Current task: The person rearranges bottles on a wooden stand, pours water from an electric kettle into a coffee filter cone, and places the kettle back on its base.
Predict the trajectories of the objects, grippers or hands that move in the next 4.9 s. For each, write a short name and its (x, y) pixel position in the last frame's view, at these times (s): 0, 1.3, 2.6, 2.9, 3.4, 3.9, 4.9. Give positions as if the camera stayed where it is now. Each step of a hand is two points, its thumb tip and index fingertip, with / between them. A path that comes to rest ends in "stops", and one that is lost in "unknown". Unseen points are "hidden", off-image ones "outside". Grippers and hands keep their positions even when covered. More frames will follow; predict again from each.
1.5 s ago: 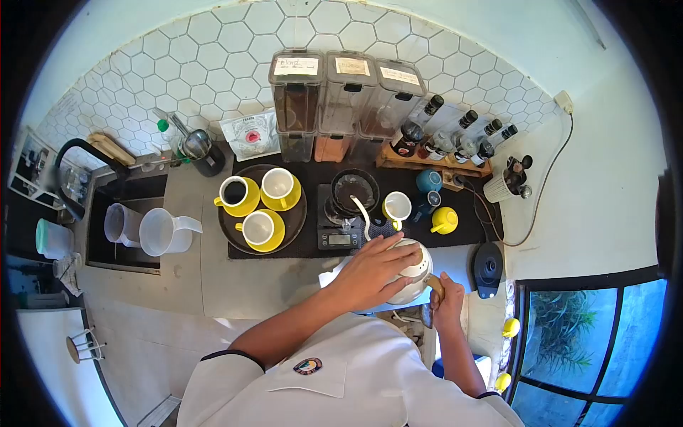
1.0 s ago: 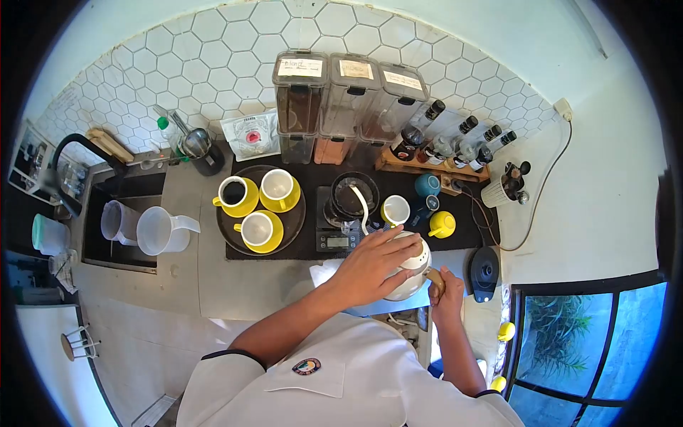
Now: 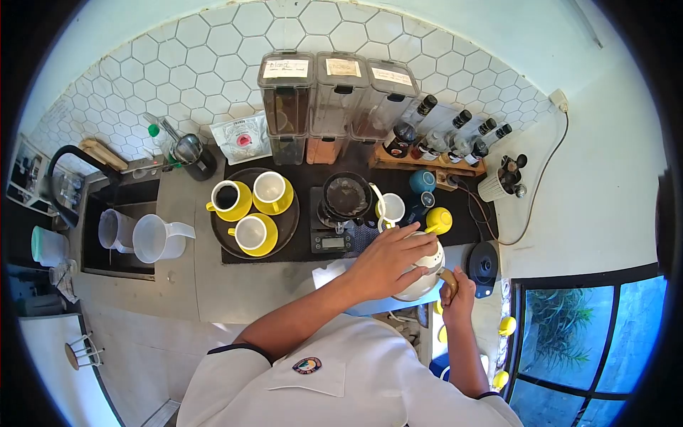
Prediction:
left hand: (422, 271)/(436, 246) (410, 282)/(423, 257) (409, 282)/(422, 257) (408, 282)/(422, 256) (407, 279)/(421, 254) (409, 278)/(422, 252) (410, 274)/(423, 248)
right hand: (457, 267)/(451, 284) (444, 275)/(437, 295) (442, 275)/(435, 293) (442, 274)/(435, 292) (443, 271)/(435, 290) (443, 270)/(435, 289) (446, 266)/(439, 284)

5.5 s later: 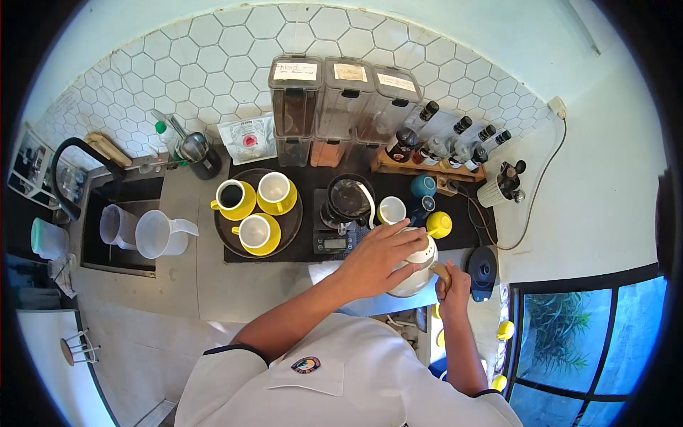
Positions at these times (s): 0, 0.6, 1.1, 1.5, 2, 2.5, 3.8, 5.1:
white gooseneck electric kettle: (412, 265) (417, 269) (414, 274) (407, 274) (401, 270) (404, 270) (468, 305) (497, 267)
left hand: (414, 268)/(425, 242) (421, 274)/(434, 248) (417, 277)/(430, 253) (409, 278)/(422, 253) (405, 273)/(416, 249) (410, 273)/(422, 249) (343, 294)/(340, 281) (361, 310)/(357, 301)
right hand: (450, 261)/(444, 279) (453, 269)/(445, 285) (449, 273)/(441, 289) (443, 273)/(436, 290) (438, 269)/(431, 284) (441, 270)/(433, 287) (494, 323)/(482, 327) (509, 283)/(504, 284)

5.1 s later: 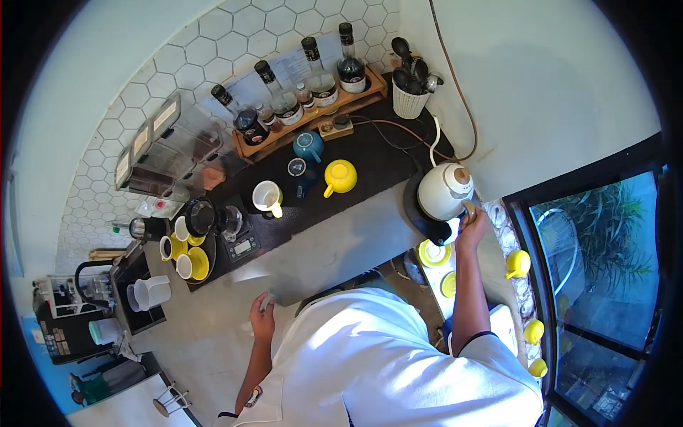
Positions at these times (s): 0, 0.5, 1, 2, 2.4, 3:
left hand: (271, 302)/(267, 294) (274, 299)/(271, 290) (280, 293)/(277, 285) (280, 280)/(285, 277) (309, 319)/(315, 319) (335, 379)/(344, 381)
right hand: (476, 207)/(467, 212) (474, 211)/(465, 217) (469, 218)/(461, 220) (385, 358)/(380, 362) (366, 375)/(365, 373) (333, 425)/(332, 424)

